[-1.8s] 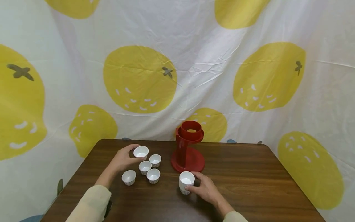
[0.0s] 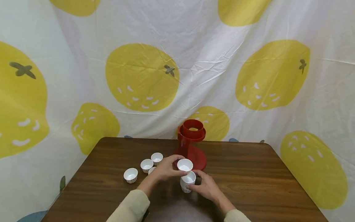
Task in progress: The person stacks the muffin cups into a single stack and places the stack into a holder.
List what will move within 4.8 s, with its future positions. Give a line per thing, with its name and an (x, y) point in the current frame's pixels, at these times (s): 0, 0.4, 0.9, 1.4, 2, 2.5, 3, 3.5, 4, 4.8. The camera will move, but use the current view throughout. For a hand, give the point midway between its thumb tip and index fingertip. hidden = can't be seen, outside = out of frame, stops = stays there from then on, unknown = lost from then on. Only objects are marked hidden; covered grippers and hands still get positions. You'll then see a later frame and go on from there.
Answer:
white paper muffin cup: (185, 166) (187, 170) (189, 174) (188, 177) stops
left hand: (187, 163) (190, 167) (191, 170) (190, 172) (188, 173) (180, 166) (166, 158) (149, 156) (137, 160) (137, 169)

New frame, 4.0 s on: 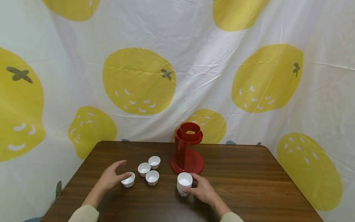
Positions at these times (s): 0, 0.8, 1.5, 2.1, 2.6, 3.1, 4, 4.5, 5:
white paper muffin cup: (128, 179) (128, 179) (127, 179) (127, 178) (129, 173) (134, 168) (154, 162) (164, 162) (172, 163)
left hand: (134, 163) (134, 172) (134, 174) (133, 173) (135, 169) (140, 164) (158, 158) (168, 158) (175, 161)

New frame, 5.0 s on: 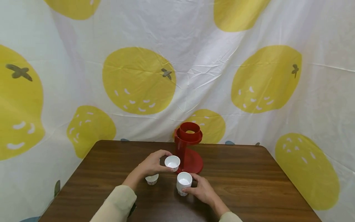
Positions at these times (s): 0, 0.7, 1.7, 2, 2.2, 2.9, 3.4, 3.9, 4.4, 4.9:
white paper muffin cup: (172, 163) (182, 170) (185, 178) stops
left hand: (175, 160) (185, 167) (186, 174) (186, 175) (186, 176) (181, 173) (174, 168) (159, 163) (151, 161) (148, 162)

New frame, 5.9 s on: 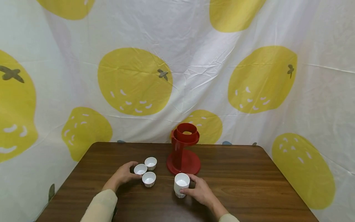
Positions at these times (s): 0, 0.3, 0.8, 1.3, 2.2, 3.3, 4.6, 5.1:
white paper muffin cup: (140, 170) (140, 170) (138, 170) (139, 165) (154, 159) (166, 161) (179, 169) (181, 173)
left hand: (144, 167) (145, 167) (143, 167) (144, 161) (157, 157) (169, 159) (181, 167) (183, 170)

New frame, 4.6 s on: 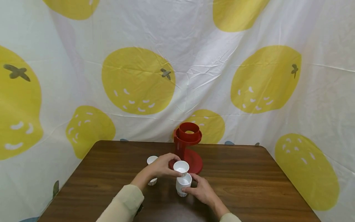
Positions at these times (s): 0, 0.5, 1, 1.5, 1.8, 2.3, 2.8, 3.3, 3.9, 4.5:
white paper muffin cup: (181, 168) (183, 172) (184, 175) (184, 179) stops
left hand: (183, 165) (185, 169) (185, 172) (185, 175) (185, 176) (184, 175) (180, 173) (172, 168) (161, 165) (155, 170)

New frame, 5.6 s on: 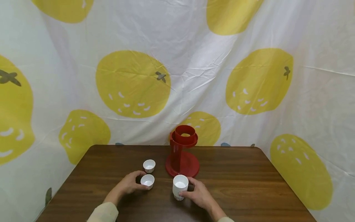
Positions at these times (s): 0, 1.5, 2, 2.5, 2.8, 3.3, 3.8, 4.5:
white paper muffin cup: (148, 181) (151, 176) (154, 171) (158, 168) (160, 168) (165, 167) (170, 168) (176, 170)
left hand: (151, 177) (154, 172) (158, 167) (162, 164) (164, 164) (168, 164) (174, 164) (179, 167)

